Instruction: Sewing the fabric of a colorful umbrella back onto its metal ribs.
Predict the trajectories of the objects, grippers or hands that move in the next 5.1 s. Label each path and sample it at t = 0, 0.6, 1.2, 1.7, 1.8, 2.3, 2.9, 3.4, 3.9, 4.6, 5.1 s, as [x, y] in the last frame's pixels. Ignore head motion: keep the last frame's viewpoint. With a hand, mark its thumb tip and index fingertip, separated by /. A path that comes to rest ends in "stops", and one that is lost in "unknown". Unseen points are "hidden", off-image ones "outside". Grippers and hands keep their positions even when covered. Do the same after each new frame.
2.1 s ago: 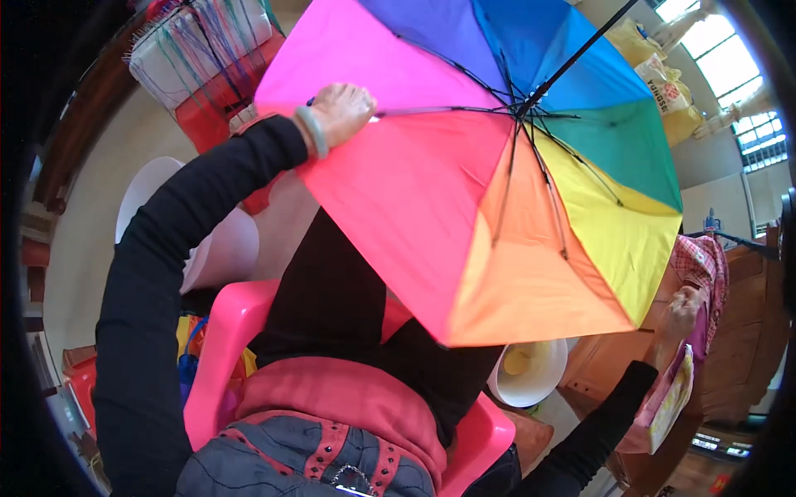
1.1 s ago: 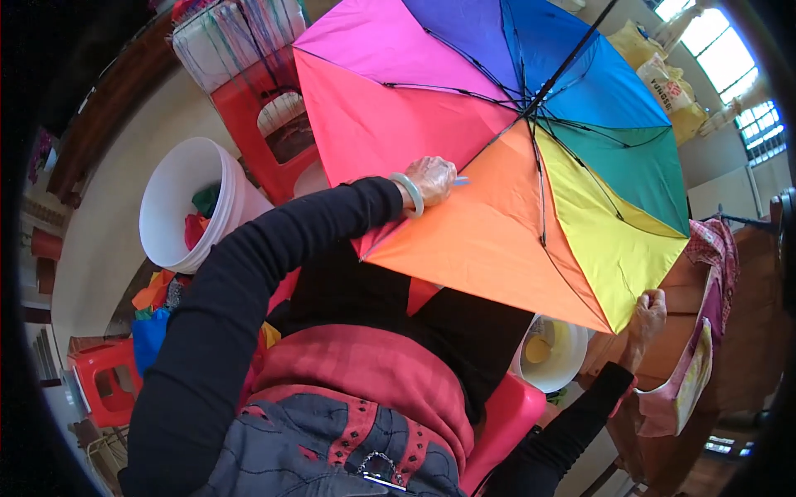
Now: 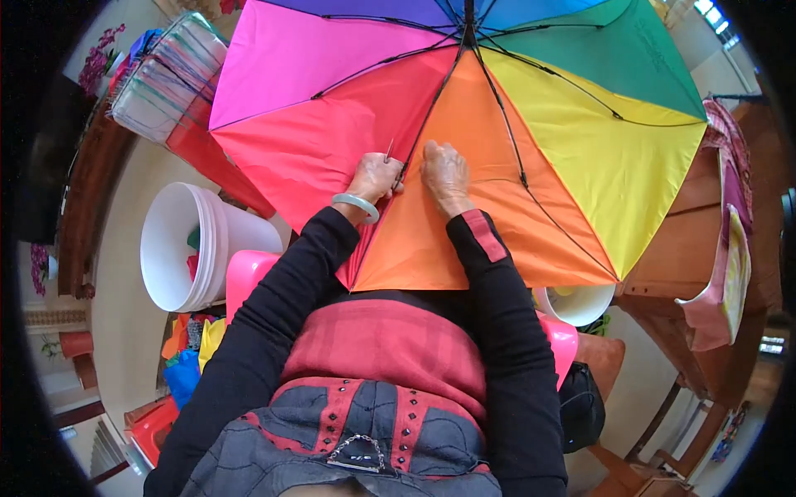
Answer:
rainbow umbrella: [465, 68] [461, 66] [462, 70] [463, 67] [462, 67] [465, 67] [456, 56] stops
blue-handled thread snips: [388, 157] [382, 153] [380, 154] [378, 157] [377, 157] [374, 181] [370, 172] [387, 156] [378, 162] [375, 162] [371, 179]
sewing needle with dark thread: [423, 166] [406, 175] [405, 178] [402, 168] [400, 168] [416, 166] [400, 157] [441, 151] [410, 172] [403, 166] [409, 170]
left hand: [401, 164]/[399, 177] [396, 160]/[395, 174] [399, 158]/[396, 173] [398, 158]/[396, 171] [396, 157]/[397, 171] [391, 151]/[394, 163] [393, 148]/[392, 160] [403, 159]/[398, 173] [396, 156]/[397, 171] [396, 156]/[396, 169] [382, 154]/[388, 164]
right hand: [428, 155]/[431, 157] [414, 174]/[416, 170] [413, 174]/[418, 170] [410, 164]/[413, 160] [411, 163]/[414, 160] [426, 165]/[422, 164] [409, 156]/[409, 156] [449, 138]/[450, 143] [419, 171]/[426, 169] [410, 165]/[413, 165] [419, 173]/[418, 173]

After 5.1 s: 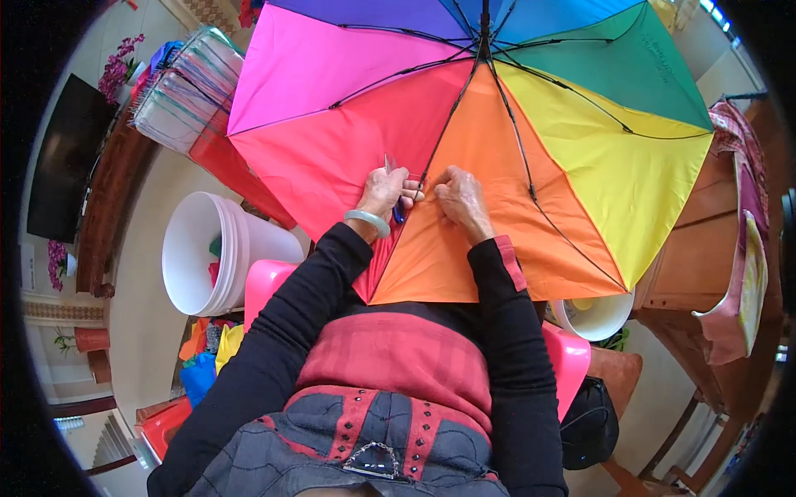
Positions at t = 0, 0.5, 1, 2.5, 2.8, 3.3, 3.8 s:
blue-handled thread snips: [394, 194] [400, 187] [400, 193] [384, 128] [388, 132] [418, 137] hidden
sewing needle with dark thread: [432, 185] [433, 179] [427, 182] [414, 152] [411, 150] [478, 139] [481, 93]
left hand: [405, 170]/[411, 179] [416, 172]/[417, 180] [417, 175]/[417, 184] [405, 129]/[406, 134] [404, 136]/[402, 143] [415, 150]/[403, 145] [416, 141]/[414, 139]
right hand: [441, 189]/[440, 189] [445, 170]/[443, 170] [435, 182]/[432, 184] [424, 160]/[420, 153] [420, 151]/[418, 149] [488, 133]/[494, 135] [498, 87]/[497, 88]

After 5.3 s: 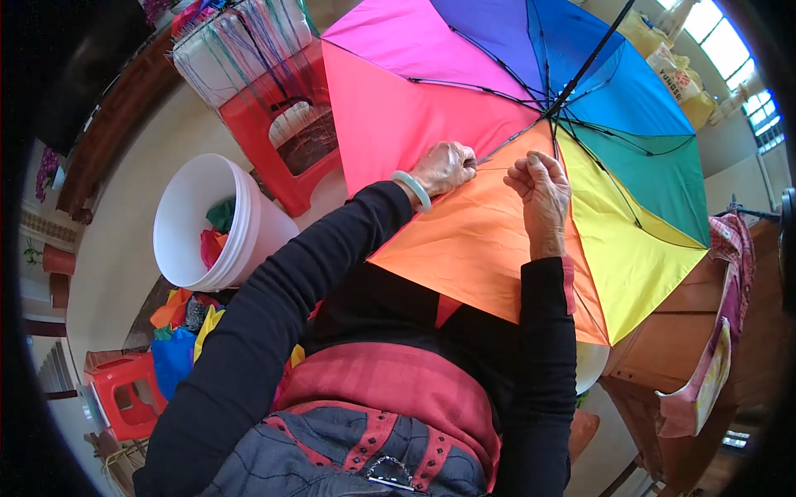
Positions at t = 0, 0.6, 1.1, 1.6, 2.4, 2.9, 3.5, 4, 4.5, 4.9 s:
rainbow umbrella: [542, 119] [538, 120] [537, 120] [548, 120] [515, 125] [547, 125] [550, 137] [561, 130] [562, 141] [563, 141]
blue-handled thread snips: [475, 162] [454, 158] [461, 178] [423, 161] [481, 190] [513, 208] [500, 240] [484, 222] [465, 204] [461, 208]
sewing needle with dark thread: [522, 162] [506, 178] [472, 184] [482, 178] hidden hidden hidden [514, 220] [487, 219] [483, 220]
left hand: [472, 172]/[468, 169] [446, 172]/[442, 165] [449, 179]/[444, 173] [467, 178]/[461, 175] [464, 194]/[450, 190] [508, 223]/[498, 215] [493, 239]/[484, 237] [477, 221]/[472, 231] [476, 211]/[472, 223] [476, 211]/[471, 222]
right hand: [536, 159]/[532, 154] [517, 178]/[513, 176] [472, 184]/[476, 184] [493, 176]/[499, 177] [670, 268]/[666, 265] [671, 294]/[668, 294] [695, 319]/[696, 308] [521, 213]/[521, 215] [493, 218]/[496, 217] [489, 224]/[491, 221]

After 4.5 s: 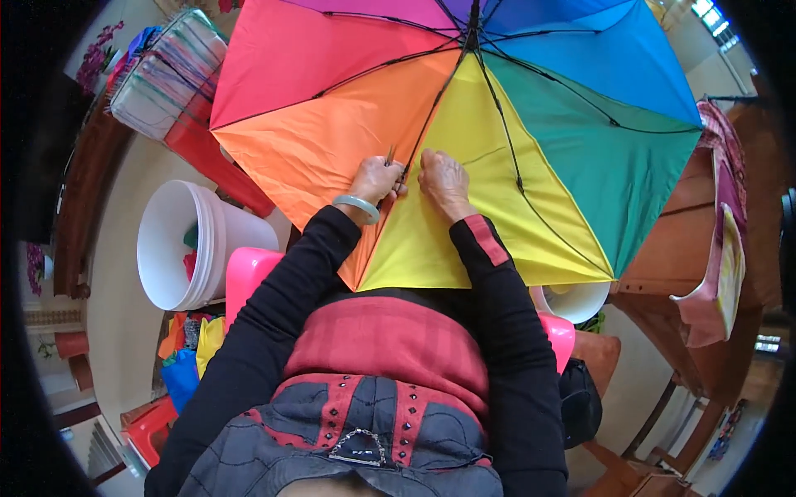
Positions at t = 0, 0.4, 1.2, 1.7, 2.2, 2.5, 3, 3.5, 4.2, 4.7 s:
blue-handled thread snips: [389, 162] [386, 167] [386, 182] [384, 180] [379, 174] [380, 174] [380, 172] [380, 157] [382, 165] [380, 164]
sewing needle with dark thread: [420, 170] [416, 172] [421, 172] [421, 170] [416, 163] [416, 164] [413, 161] [443, 162] [413, 176] [408, 170]
left hand: [403, 165]/[402, 178] [403, 165]/[400, 177] [399, 162]/[399, 173] [398, 157]/[398, 165] [396, 153]/[394, 161] [395, 153]/[395, 161] [399, 153]/[397, 162] [396, 157]/[396, 170] stops
right hand: [427, 167]/[429, 166] [423, 174]/[425, 170] [426, 168]/[424, 172] [428, 169]/[423, 172] [421, 166]/[417, 169] [421, 166]/[416, 170] [419, 165]/[415, 167] [448, 144]/[448, 146] [421, 176]/[427, 178] [412, 166]/[416, 167]

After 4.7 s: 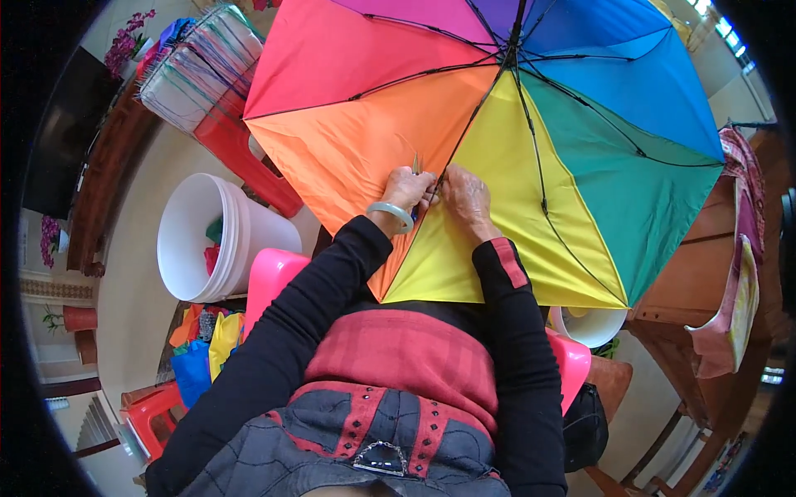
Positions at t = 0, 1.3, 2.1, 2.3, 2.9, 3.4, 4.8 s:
blue-handled thread snips: [415, 175] [411, 185] [410, 187] [410, 185] [408, 189] [416, 184] [406, 139]
sewing needle with dark thread: [442, 183] [449, 189] [448, 190] [445, 189] [441, 187] [472, 178] [439, 152]
left hand: [433, 174]/[431, 184] [428, 166]/[427, 175] [425, 166]/[425, 175] [429, 168]/[428, 176] [430, 173]/[427, 181] [432, 174]/[431, 183] [432, 127]/[430, 132]
right hand: [446, 179]/[450, 180] [458, 191]/[454, 197] [456, 191]/[453, 198] [455, 190]/[452, 197] [448, 184]/[441, 191] [476, 171]/[477, 174] [443, 161]/[440, 151]

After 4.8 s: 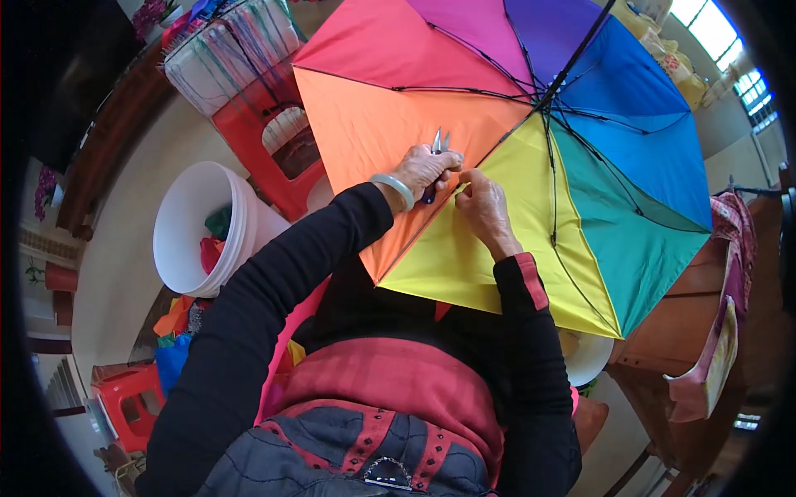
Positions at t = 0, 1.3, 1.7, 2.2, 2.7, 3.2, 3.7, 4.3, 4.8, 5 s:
blue-handled thread snips: [433, 164] [435, 157] [451, 152] [465, 160] [447, 146] [443, 145] [433, 160] [467, 167] [449, 154] [448, 161]
sewing needle with dark thread: [460, 181] [451, 179] [480, 185] [526, 185] [487, 175] [454, 175] [484, 155] [519, 164] [470, 192] [461, 192]
left hand: [460, 157]/[456, 161] [457, 165]/[451, 168] [459, 168]/[450, 171] [455, 170]/[449, 161] [464, 164]/[457, 166] [461, 161]/[454, 162] [459, 159]/[453, 166] [462, 176]/[458, 172] [447, 172]/[434, 173] [440, 174]/[431, 171]
right hand: [463, 191]/[462, 181] [450, 185]/[450, 179] [479, 180]/[480, 180] [531, 186]/[531, 187] [497, 175]/[493, 174] [454, 176]/[454, 175] [499, 154]/[496, 152] [544, 160]/[539, 154] [479, 192]/[479, 189] [465, 194]/[468, 192]

